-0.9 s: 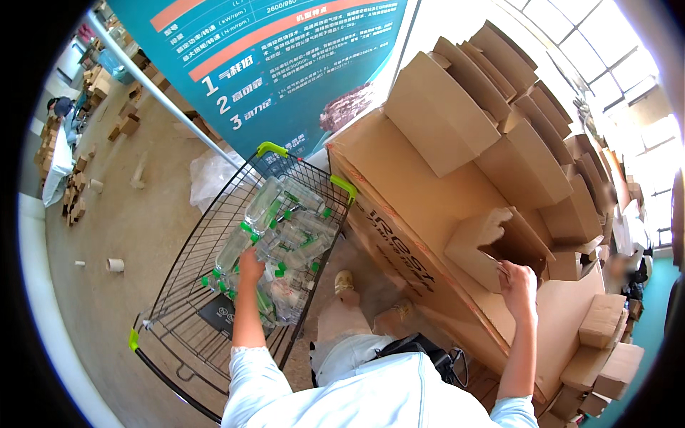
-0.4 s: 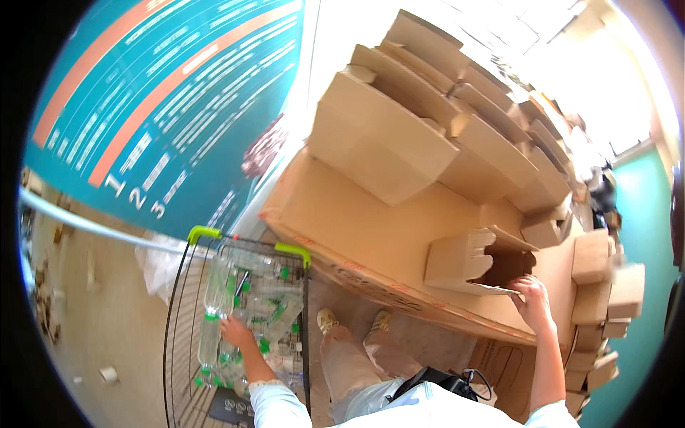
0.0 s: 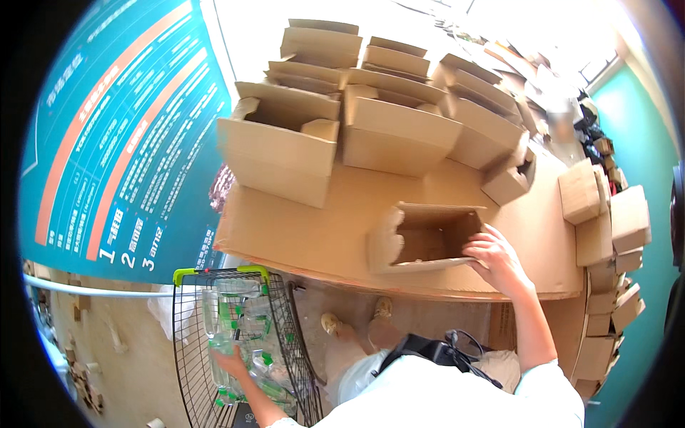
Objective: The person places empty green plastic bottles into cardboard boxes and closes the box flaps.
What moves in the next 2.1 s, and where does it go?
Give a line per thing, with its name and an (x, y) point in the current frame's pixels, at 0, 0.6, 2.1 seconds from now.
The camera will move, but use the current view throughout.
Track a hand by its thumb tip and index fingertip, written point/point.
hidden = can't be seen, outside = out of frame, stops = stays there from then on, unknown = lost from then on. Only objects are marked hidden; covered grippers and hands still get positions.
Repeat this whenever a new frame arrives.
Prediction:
clear plastic bottle with green cap: (223, 362) (489, 240) hidden
small brown cardboard box: (426, 239) (449, 257) (415, 258)
left hand: (234, 345)/(212, 345) (502, 276)/(491, 215) (391, 287)/(394, 231)
right hand: (470, 265)/(467, 255) (466, 280)/(464, 277) (437, 280)/(437, 241)

